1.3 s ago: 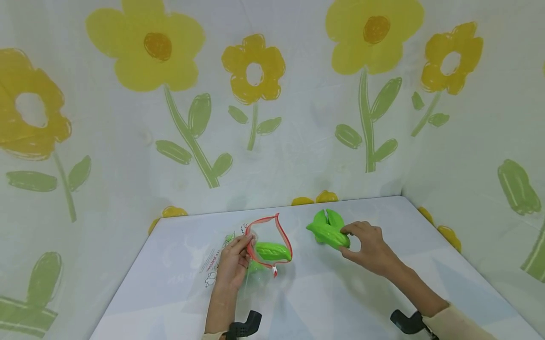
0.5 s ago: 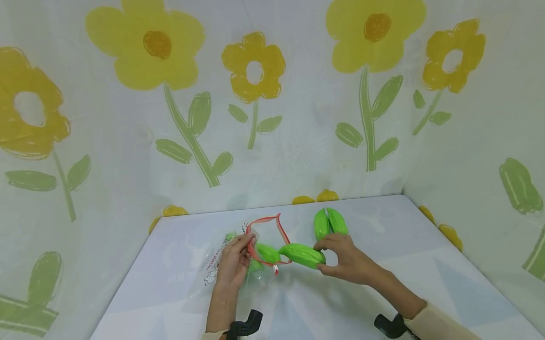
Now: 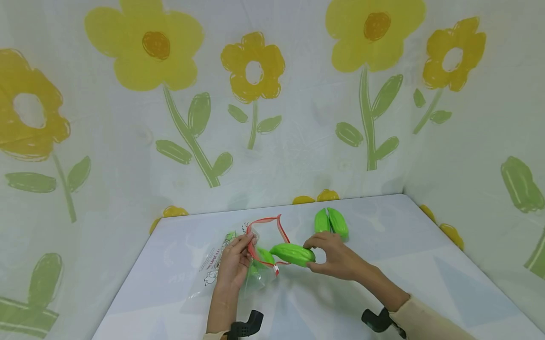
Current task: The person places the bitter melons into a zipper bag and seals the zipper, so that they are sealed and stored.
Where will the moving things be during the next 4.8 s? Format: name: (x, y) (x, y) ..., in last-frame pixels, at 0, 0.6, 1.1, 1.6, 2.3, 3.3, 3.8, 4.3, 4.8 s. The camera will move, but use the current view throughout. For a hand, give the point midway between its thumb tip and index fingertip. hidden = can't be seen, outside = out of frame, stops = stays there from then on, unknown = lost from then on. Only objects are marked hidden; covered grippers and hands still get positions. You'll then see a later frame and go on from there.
green bitter melon: (293, 254) (281, 251) (274, 249) stops
green bitter melon: (338, 223) (338, 223) (338, 223) (338, 223) (337, 221) (337, 221) (345, 221) (349, 219) (345, 221)
right hand: (303, 260) (290, 255) (279, 254) (277, 248) (334, 228) (340, 229) (349, 228) (355, 226) (352, 230)

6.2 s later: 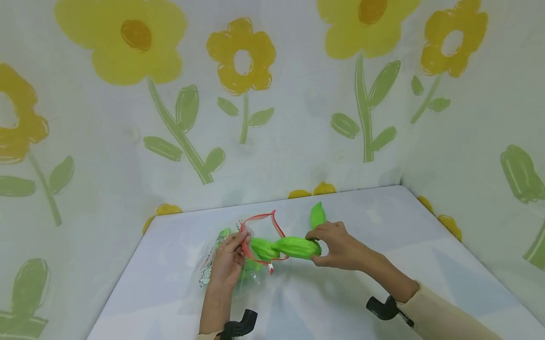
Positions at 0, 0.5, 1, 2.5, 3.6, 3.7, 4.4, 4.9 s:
green bitter melon: (297, 247) (283, 249) (276, 247) (265, 246) stops
right hand: (308, 252) (293, 253) (283, 251) (288, 231) (318, 226) (319, 226) (328, 229) (325, 233)

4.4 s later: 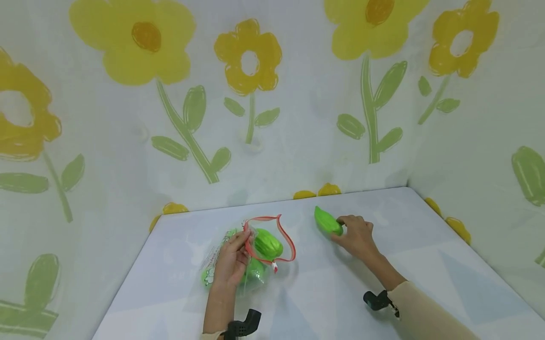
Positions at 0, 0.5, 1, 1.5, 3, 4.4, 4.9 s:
green bitter melon: (328, 222) (323, 223) (321, 225) (315, 233) (281, 247) (268, 238) (264, 238)
right hand: (333, 229) (330, 233) (330, 235) (326, 242) (291, 253) (270, 243) (265, 243)

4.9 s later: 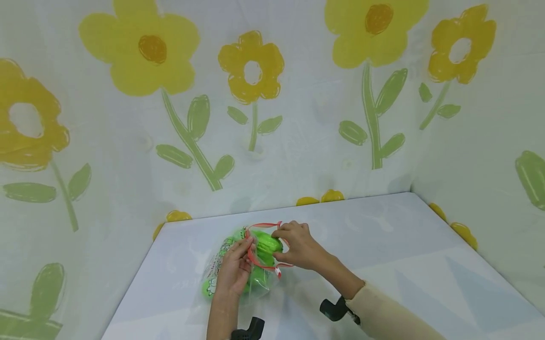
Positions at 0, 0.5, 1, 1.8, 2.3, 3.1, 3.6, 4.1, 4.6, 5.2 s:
clear zipper bag with red zip: (244, 263) (242, 263) (243, 263) (244, 264) (244, 265) (255, 247) (270, 245) (284, 244) (291, 245) (294, 250)
green bitter melon: (268, 245) (264, 246) (269, 251) (276, 253) (277, 254) (280, 249) (291, 253) (304, 257) (306, 261) (308, 264)
left hand: (248, 238) (248, 239) (249, 240) (251, 265) unknown
right hand: (269, 249) (263, 249) (280, 223) (284, 227) (286, 226) (302, 228) (322, 235) (339, 246) (345, 259) (347, 271)

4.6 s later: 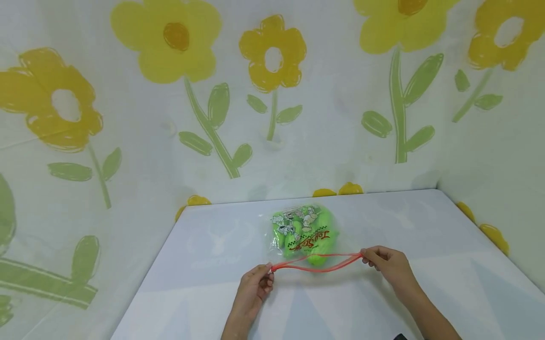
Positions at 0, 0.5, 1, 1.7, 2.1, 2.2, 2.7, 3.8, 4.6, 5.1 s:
right hand: (360, 254) (361, 267) (367, 251) (277, 268) (267, 270) (267, 269) (265, 270) (266, 269) (274, 270) (275, 270)

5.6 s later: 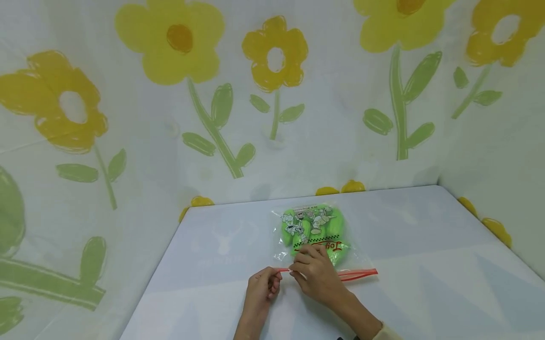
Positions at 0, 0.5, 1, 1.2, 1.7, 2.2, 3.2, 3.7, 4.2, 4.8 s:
right hand: (288, 273) (296, 274) (303, 275) (306, 275) (313, 275) (319, 276) (328, 277) (332, 277) (335, 277) (341, 277)

